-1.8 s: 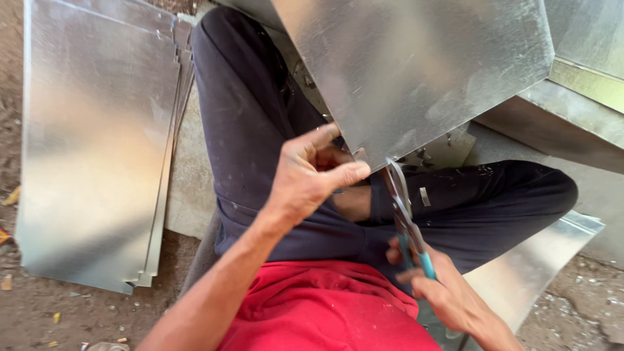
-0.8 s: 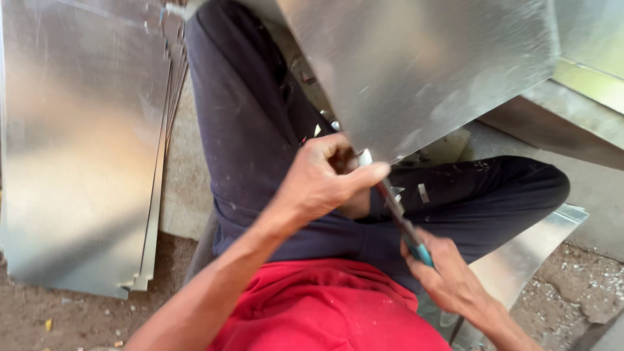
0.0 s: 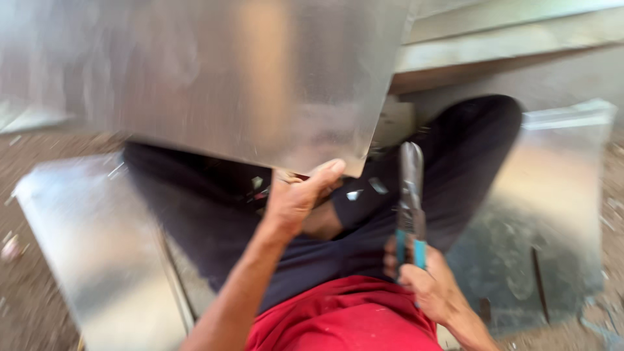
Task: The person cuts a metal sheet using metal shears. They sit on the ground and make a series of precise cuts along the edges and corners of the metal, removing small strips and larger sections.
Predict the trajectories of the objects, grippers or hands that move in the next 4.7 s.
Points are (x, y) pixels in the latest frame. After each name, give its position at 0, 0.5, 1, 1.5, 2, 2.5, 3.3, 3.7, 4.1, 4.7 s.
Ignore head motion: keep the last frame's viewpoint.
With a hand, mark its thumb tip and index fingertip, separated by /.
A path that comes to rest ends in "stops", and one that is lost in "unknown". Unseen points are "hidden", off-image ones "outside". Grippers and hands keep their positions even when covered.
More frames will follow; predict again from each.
metal shears with teal handles: (410, 214) (416, 202) (410, 207) (408, 210) (320, 201) (175, 265) (307, 206) (304, 219) (307, 219) (346, 225)
shiny rectangular metal sheet: (205, 63) (261, 63) (235, 49) (187, 54) (129, 132) (92, 340) (106, 275) stops
left hand: (340, 162)/(337, 155) (414, 150)/(410, 142) (386, 158)/(380, 151) (373, 172)/(364, 154) (112, 197)/(134, 204) (89, 299)/(96, 297) (86, 67)/(76, 93) (86, 42)/(96, 57) unknown
right hand: (404, 273)/(390, 254) (404, 255)/(393, 219) (415, 247)/(415, 231) (411, 261)/(405, 256) (348, 289)/(325, 269) (206, 296)/(206, 298) (327, 256)/(314, 251) (330, 264)/(315, 255) (336, 263)/(320, 254) (358, 276)/(349, 264)

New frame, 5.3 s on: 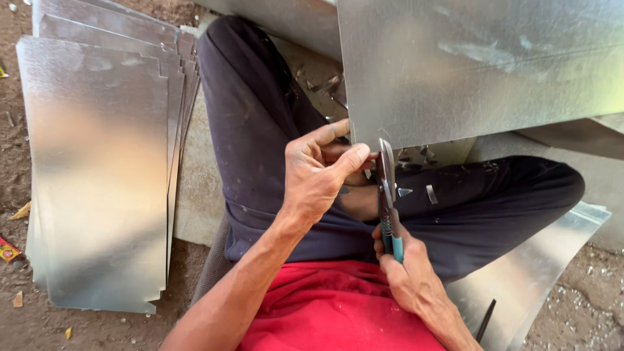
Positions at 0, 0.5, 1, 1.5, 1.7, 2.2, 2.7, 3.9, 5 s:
metal shears with teal handles: (388, 205) (394, 215) (438, 228) (440, 220) (441, 221) (437, 231) (443, 233) (455, 228) (374, 197)
shiny rectangular metal sheet: (487, 54) (452, 67) (364, 77) (355, 83) (360, 76) (347, 55) (401, 70) (401, 77) (407, 18)
left hand: (361, 151)/(360, 127) (359, 98)/(348, 145) (455, 160)/(456, 158) (457, 165)/(456, 162) (448, 155)/(444, 150) (441, 163)/(434, 156) (452, 174)/(452, 170) (475, 182)/(478, 180) (317, 161)/(305, 118)
right hand: (387, 258)/(375, 239) (405, 257)/(401, 253) (420, 279)/(407, 235) (417, 261)/(409, 247) (431, 253)/(432, 244) (421, 276)/(416, 272) (418, 277)/(407, 250) (424, 266)/(416, 250) (397, 249)/(377, 223)

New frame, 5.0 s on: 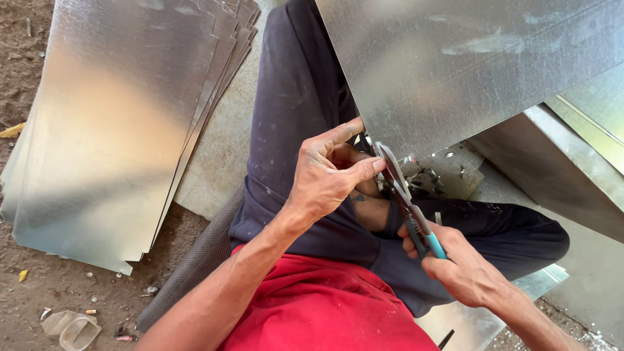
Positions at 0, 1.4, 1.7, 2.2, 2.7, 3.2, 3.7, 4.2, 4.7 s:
metal shears with teal handles: (409, 210) (417, 233) (419, 222) (410, 223) (402, 223) (394, 224) (404, 221) (421, 197) (422, 229)
shiny rectangular metal sheet: (463, 49) (562, 122) (562, 123) outside outside (619, 70) (591, 80) (532, 97) (588, 101)
left hand: (381, 165)/(374, 120) (422, 175)/(417, 162) (423, 175)/(398, 158) (535, 125)/(504, 155) (427, 41)/(412, 53) (409, 12)/(387, 13) (375, 145)/(376, 137) (375, 147)/(342, 136) (474, 39)/(418, 85)
right hand: (427, 263)/(406, 234) (422, 289)/(404, 259) (427, 274)/(417, 262) unknown

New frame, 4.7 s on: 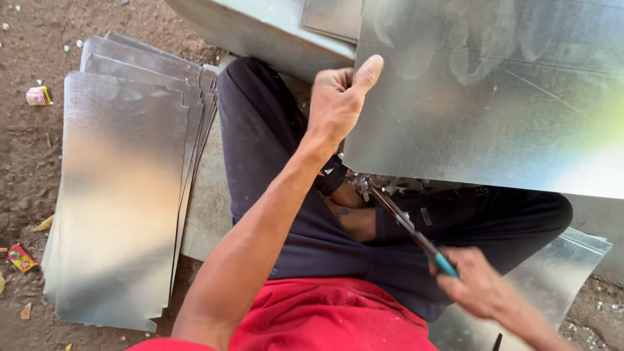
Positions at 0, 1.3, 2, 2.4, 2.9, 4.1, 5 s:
metal shears with teal handles: (414, 234) (413, 242) (444, 272) (455, 256) (445, 262) (407, 235) (419, 258)
shiny rectangular metal sheet: (497, 88) (499, 142) (479, 123) (413, 103) (408, 93) (432, 98) (430, 91)
left hand: (378, 58)/(348, 106) (421, 185)/(420, 177) (439, 151)/(431, 175) (480, 199)/(478, 196) (472, 186)/(465, 180) (374, 189)/(374, 189) (371, 175)/(376, 166)
right hand: (442, 278)/(438, 270) (402, 292)/(390, 268) (431, 324)/(411, 295) (437, 298)/(424, 276) (430, 306)/(415, 289) (413, 276)/(408, 269) (420, 303)/(417, 303)

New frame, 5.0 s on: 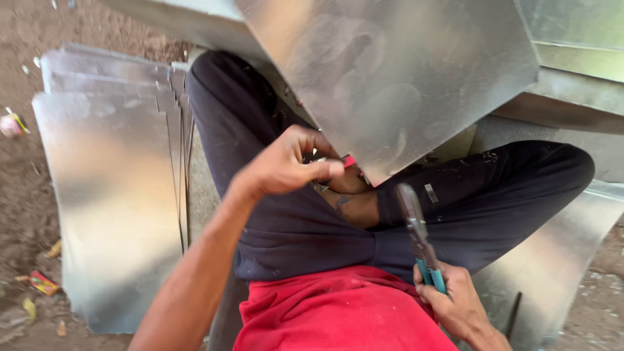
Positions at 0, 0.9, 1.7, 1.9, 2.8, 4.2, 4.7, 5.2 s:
metal shears with teal handles: (418, 239) (464, 218) (441, 230) (443, 225) (439, 258) (396, 217) (410, 222) (319, 177)
shiny rectangular metal sheet: (390, 59) (418, 63) (372, 43) (362, 46) (338, 35) (311, 50) (246, 32) outside
left hand: (340, 166)/(348, 153) (494, 167)/(484, 157) (462, 172)/(452, 156) (461, 172)/(454, 161) (445, 174)/(437, 172) (344, 182)/(331, 164) (265, 127)/(273, 137) (108, 199)/(101, 217)
right hand: (424, 287)/(422, 287) (442, 262)/(429, 246) (432, 285)/(413, 249) (431, 274)/(414, 240) (437, 309)/(423, 300) (424, 269)/(403, 241) (420, 260)/(422, 256) (341, 230)/(328, 224)

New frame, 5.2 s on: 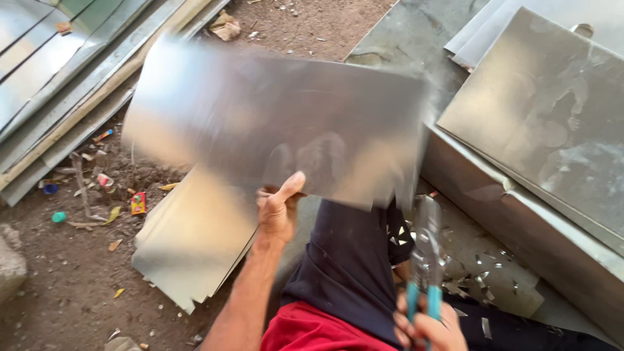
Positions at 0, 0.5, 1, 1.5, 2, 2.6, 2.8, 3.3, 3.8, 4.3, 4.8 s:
metal shears with teal handles: (425, 263) (411, 277) (462, 308) (465, 299) (476, 335) (481, 331) outside outside (506, 350) outside outside
shiny rectangular metal sheet: (278, 127) (334, 188) stops
shiny rectangular metal sheet: (551, 127) (551, 127) outside outside outside (622, 210) (579, 208) (555, 218) (555, 218) (525, 190) (595, 232)
left hand: (301, 175)/(286, 182) (354, 149)/(357, 147) (466, 117)/(450, 122) (492, 155)/(480, 156) (479, 253)/(485, 236) (492, 207)/(470, 236) (482, 231)/(461, 262) (528, 294)/(528, 293) (532, 289)/(533, 288) (528, 287)/(519, 284) (523, 300)/(519, 295)
right hand: (420, 318)/(408, 306) (409, 331)/(397, 319) outside/(430, 341) outside/(438, 330) outside outside outside outside/(473, 350) outside outside outside

